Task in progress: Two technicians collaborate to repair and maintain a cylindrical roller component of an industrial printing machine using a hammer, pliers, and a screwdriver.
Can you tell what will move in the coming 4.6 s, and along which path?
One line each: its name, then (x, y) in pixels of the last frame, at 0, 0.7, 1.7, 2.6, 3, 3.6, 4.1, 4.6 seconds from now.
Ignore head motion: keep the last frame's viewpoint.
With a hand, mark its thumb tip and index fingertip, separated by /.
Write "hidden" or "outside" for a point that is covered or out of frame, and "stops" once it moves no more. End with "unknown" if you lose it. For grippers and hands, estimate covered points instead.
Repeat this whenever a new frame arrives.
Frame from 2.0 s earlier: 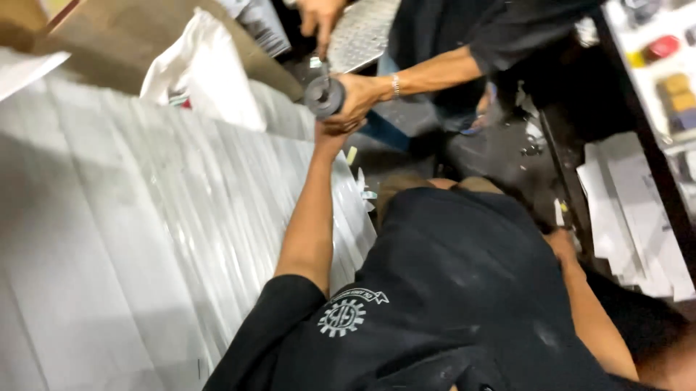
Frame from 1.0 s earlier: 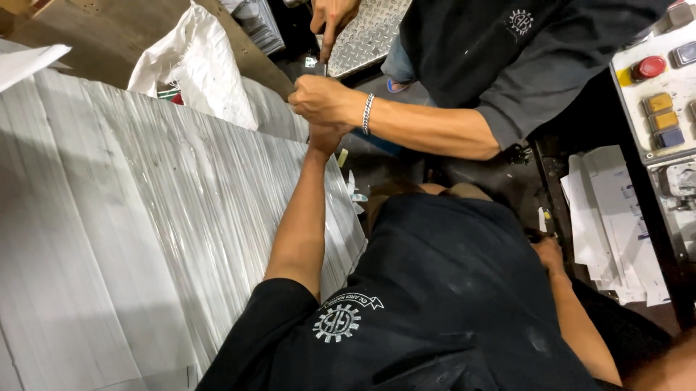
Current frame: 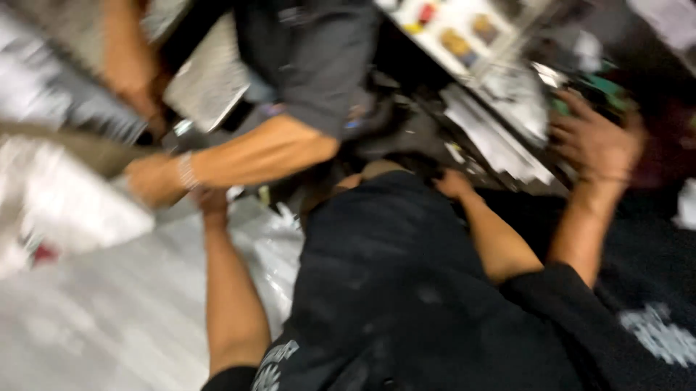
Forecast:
blue cylindrical roller: hidden (271, 165) (246, 172) (236, 174) (246, 172) (242, 174) (257, 161) (269, 153)
left hand: (237, 178)/(226, 167) (233, 170)/(209, 156) (239, 172)/(221, 161) (229, 164)/(212, 148) (246, 166)/(232, 154) (238, 165)/(218, 147) (239, 156)/(231, 140) (254, 159)/(242, 148)

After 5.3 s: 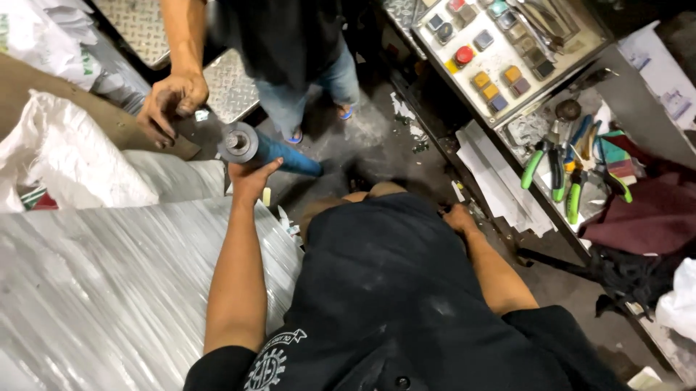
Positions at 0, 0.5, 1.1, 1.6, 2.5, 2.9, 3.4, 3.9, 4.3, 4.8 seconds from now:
blue cylindrical roller: (272, 154) (265, 155) (260, 152) (262, 151) (261, 154) (264, 157) (265, 158) (267, 159) (288, 159) (285, 158)
left hand: (280, 160)/(262, 142) (273, 161)/(248, 136) (271, 162)/(247, 139) (273, 162)/(252, 140) (269, 164)/(251, 143) (271, 166)/(256, 146) (273, 166)/(256, 143) (273, 169)/(258, 148) (300, 171)/(281, 143) (291, 170)/(268, 141)

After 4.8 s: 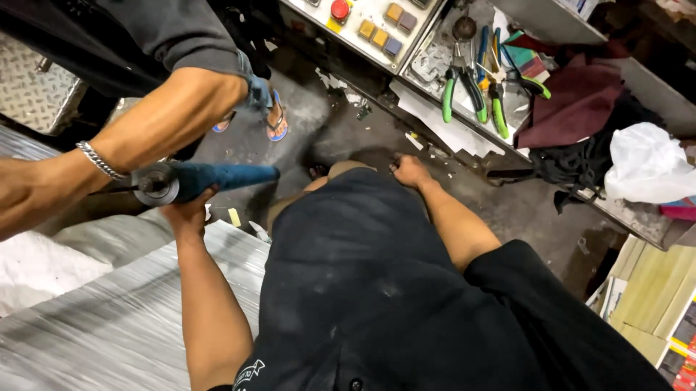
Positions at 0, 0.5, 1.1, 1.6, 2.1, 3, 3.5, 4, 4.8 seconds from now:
blue cylindrical roller: (207, 178) (199, 182) (209, 182) (218, 181) (228, 181) (215, 190) (187, 186) (194, 183) (180, 189)
small dark metal part: (395, 164) (402, 130) (438, 76) (426, 73) (423, 71) (427, 78) (423, 72) stops
left hand: (218, 188)/(180, 168) (213, 192)/(175, 171) (202, 194)/(168, 176) (206, 194)/(178, 176) (192, 189)/(177, 176) (191, 194)/(171, 181) (199, 195)/(168, 178) (202, 193)/(166, 178) (196, 197)/(166, 181)
right hand: (391, 168)/(392, 158) (401, 131)/(399, 106) (434, 63)/(438, 72) (421, 62)/(427, 65) (418, 62)/(428, 62) (421, 71)/(422, 73) stops

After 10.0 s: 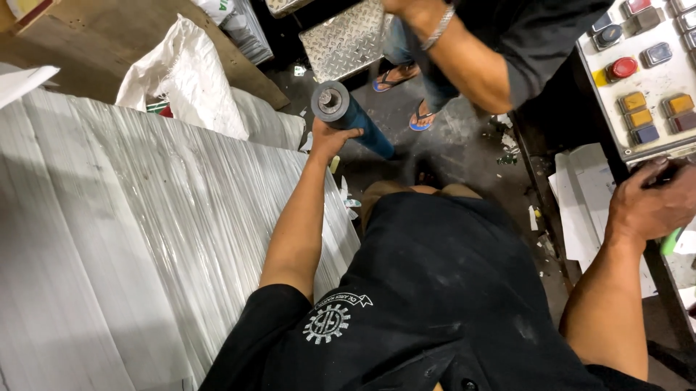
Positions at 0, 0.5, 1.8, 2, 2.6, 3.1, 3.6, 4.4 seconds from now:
blue cylindrical roller: (355, 118) (359, 122) (362, 133) (364, 134) (364, 135) (358, 121) stops

